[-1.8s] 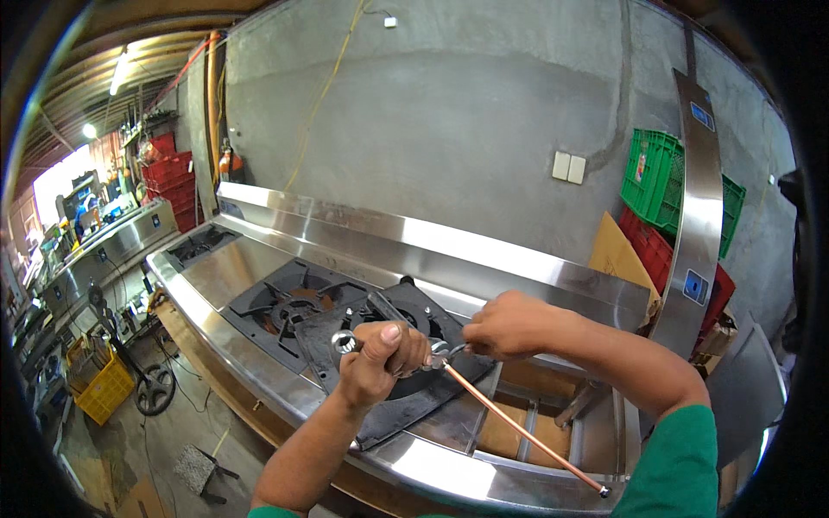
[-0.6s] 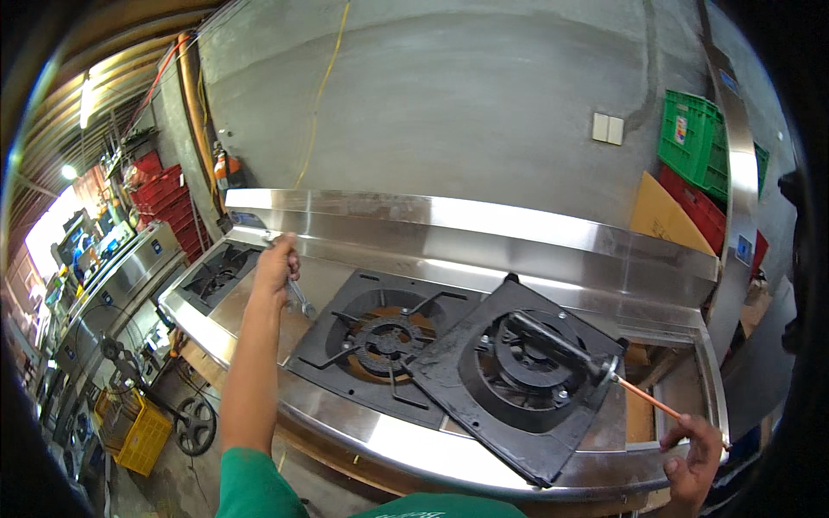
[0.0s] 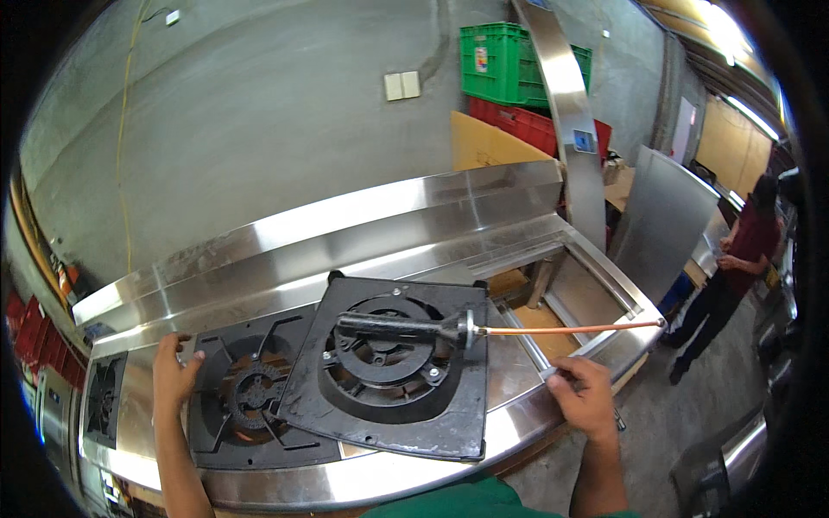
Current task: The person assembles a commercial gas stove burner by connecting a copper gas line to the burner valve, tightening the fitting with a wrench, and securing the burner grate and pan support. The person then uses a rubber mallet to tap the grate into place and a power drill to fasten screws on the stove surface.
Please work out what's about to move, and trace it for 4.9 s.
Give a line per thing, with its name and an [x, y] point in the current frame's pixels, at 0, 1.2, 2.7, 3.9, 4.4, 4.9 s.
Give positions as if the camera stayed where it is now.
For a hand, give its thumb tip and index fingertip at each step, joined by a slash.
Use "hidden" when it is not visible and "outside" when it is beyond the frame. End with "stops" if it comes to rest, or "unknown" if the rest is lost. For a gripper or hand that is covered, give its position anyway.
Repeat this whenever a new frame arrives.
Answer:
black cast-iron burner assembly: [389, 363] [401, 364] [451, 488] [425, 400] [430, 388] [416, 379]
copper gas pipe: [570, 329] [576, 330] hidden [249, 460] [274, 439] [255, 406]
left hand: [202, 361]/[186, 341] [471, 353]/[463, 306] outside/[475, 443] [370, 444]/[350, 377] [376, 420]/[363, 358] [362, 403]/[336, 352]
right hand: [551, 380]/[554, 365] [527, 402]/[526, 383] [631, 499]/[641, 496] [474, 459]/[466, 459] [483, 465]/[468, 447] [356, 389]/[339, 338]

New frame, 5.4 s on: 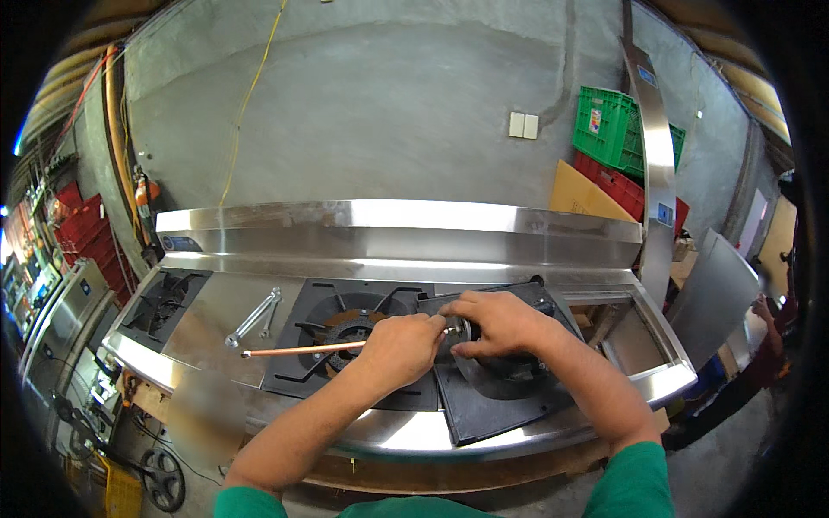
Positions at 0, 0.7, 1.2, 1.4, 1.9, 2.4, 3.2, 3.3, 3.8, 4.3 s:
black cast-iron burner assembly: [503, 363] [502, 357] [501, 357] [498, 357] [493, 360] [487, 355] [478, 346] [479, 345] [479, 341] [476, 337]
copper gas pipe: [339, 347] [340, 349] [340, 367] [338, 361] [332, 364] [330, 359] [330, 358] [328, 356] [332, 347] [332, 345]
left hand: [442, 337]/[431, 335] [431, 341]/[413, 341] [429, 340]/[412, 342] [422, 338]/[408, 336] [411, 334]/[404, 329] [405, 325]/[398, 320] [398, 312]/[391, 308] [396, 310]/[388, 308] [399, 301]/[391, 304] [399, 294]/[388, 302]
right hand: [454, 350]/[447, 314] [444, 355]/[432, 319] [447, 356]/[435, 322] [443, 355]/[430, 322] [442, 350]/[421, 318] [435, 344]/[417, 313] [430, 327]/[414, 301] [431, 327]/[416, 301] [431, 316]/[418, 292] [426, 308]/[417, 282]

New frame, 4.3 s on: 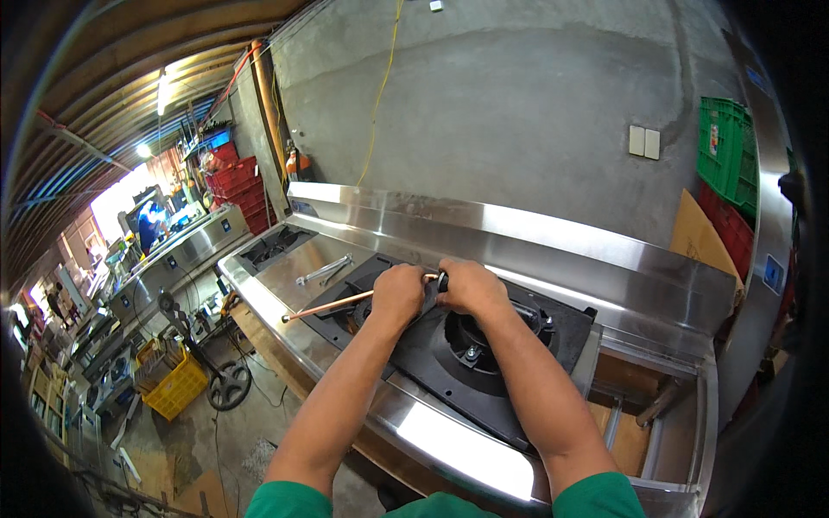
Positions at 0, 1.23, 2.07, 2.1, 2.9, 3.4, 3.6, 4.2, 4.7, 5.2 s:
copper gas pipe: [352, 299] [352, 304] [348, 307] [347, 307] [347, 304] [344, 313] [416, 264] [410, 263] stops
left hand: [424, 279]/[416, 283] [421, 278]/[410, 277] [414, 284]/[405, 280] [413, 285]/[405, 278] [402, 270]/[399, 272] [404, 266]/[397, 268] [401, 267]/[395, 267] [406, 270]/[390, 271] [404, 266]/[395, 267] [400, 275]/[394, 273]
right hand: [443, 298]/[447, 273] [479, 306]/[488, 292] [475, 306]/[487, 298] [475, 305]/[486, 297] [471, 301]/[482, 293] [474, 299]/[472, 295] [473, 302]/[469, 297] [468, 302]/[466, 299] [472, 304]/[470, 295] [473, 306]/[473, 301]

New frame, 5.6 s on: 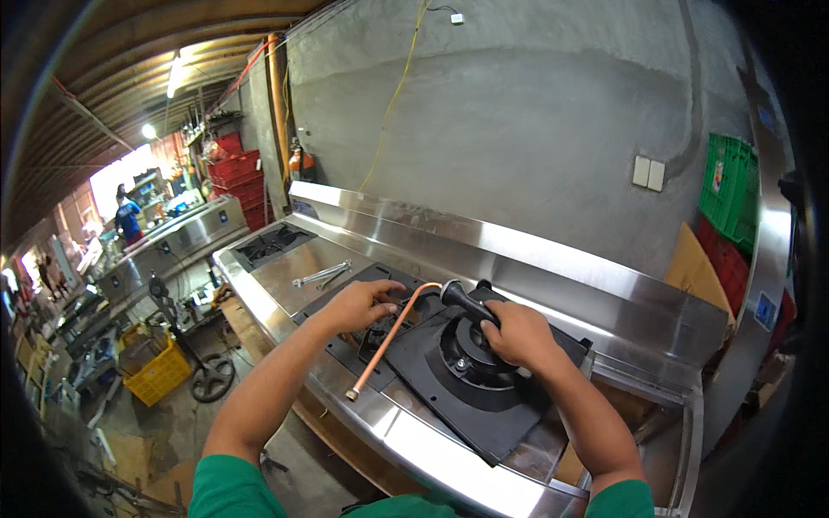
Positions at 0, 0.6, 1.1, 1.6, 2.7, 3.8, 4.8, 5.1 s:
black cast-iron burner assembly: [481, 365] [478, 347] [477, 348] [469, 339] [474, 340] stops
copper gas pipe: [389, 337] [421, 360] [420, 376] [423, 372] [436, 385] [460, 375] [433, 325] [472, 381]
left hand: [395, 309]/[403, 286] [444, 287]/[469, 276] [479, 257]/[498, 313] [471, 250]/[490, 308] [470, 255]/[486, 309] [470, 256]/[486, 310] [471, 263]/[479, 294] [470, 267]/[479, 296]
right hand: [486, 324]/[492, 313] [415, 316]/[432, 319] [422, 309]/[439, 316] [422, 315]/[438, 317] [422, 315]/[441, 318] [422, 319]/[437, 329] stops

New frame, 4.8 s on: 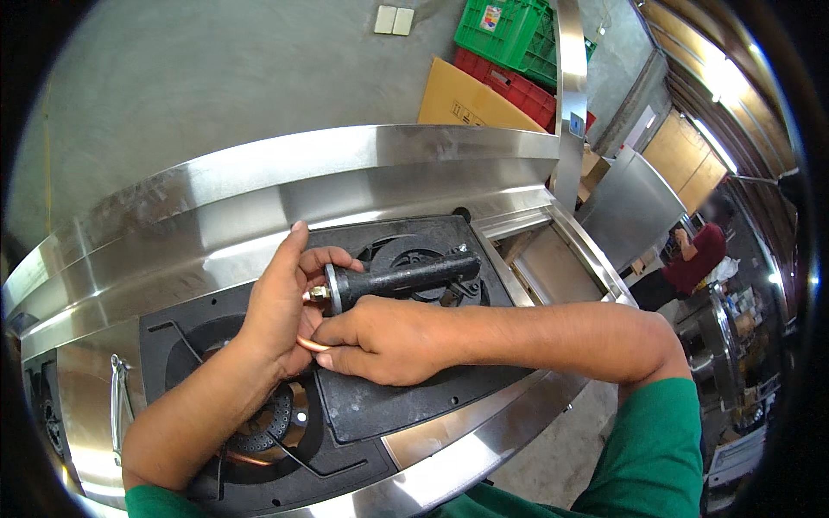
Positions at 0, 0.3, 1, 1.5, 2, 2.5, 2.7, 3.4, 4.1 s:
copper gas pipe: [312, 346] [440, 358] [385, 341] [388, 338] [385, 338] [383, 336] [386, 333] [386, 327] [393, 333]
left hand: [298, 222]/[349, 259] [307, 230]/[344, 260] [303, 270]/[306, 233] [331, 339]/[332, 265] [292, 240]/[280, 197] [311, 292]/[311, 250] [309, 290]/[317, 252] [314, 268]/[314, 248] [346, 297]/[329, 256]
right hand: [324, 362]/[338, 358] [321, 361]/[328, 349] [536, 321]/[533, 301] [522, 322]/[524, 310] [522, 322]/[524, 310] [530, 315]/[529, 306] stops

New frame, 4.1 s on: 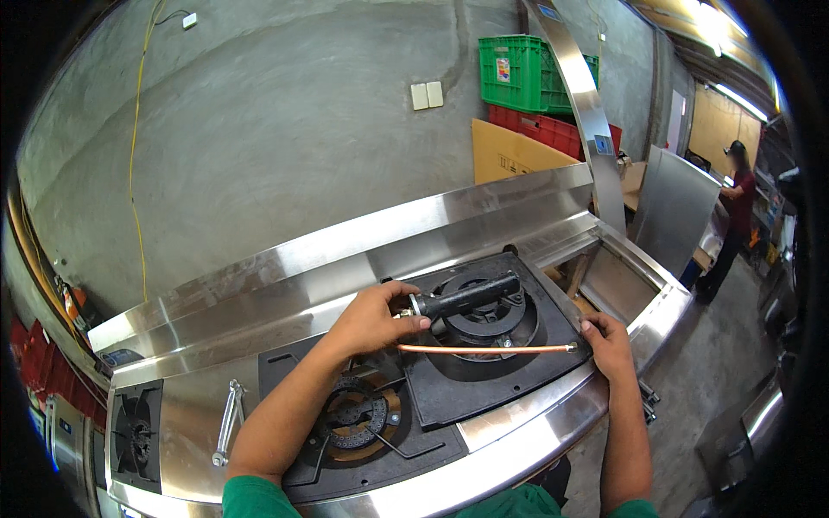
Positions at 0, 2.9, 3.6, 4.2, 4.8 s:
black cast-iron burner assembly: [484, 330] [574, 172] [625, 190] [611, 236] [603, 263]
copper gas pipe: [466, 350] [540, 271] [612, 278] [640, 271] [638, 279]
left hand: [427, 322]/[412, 296] [583, 113]/[552, 163] [595, 150]/[595, 164] [600, 247]/[567, 243] [604, 267]/[577, 263]
right hand: [582, 325]/[581, 322] [568, 238]/[555, 220] [647, 207]/[639, 205] [635, 236]/[634, 229] [625, 257]/[621, 251]

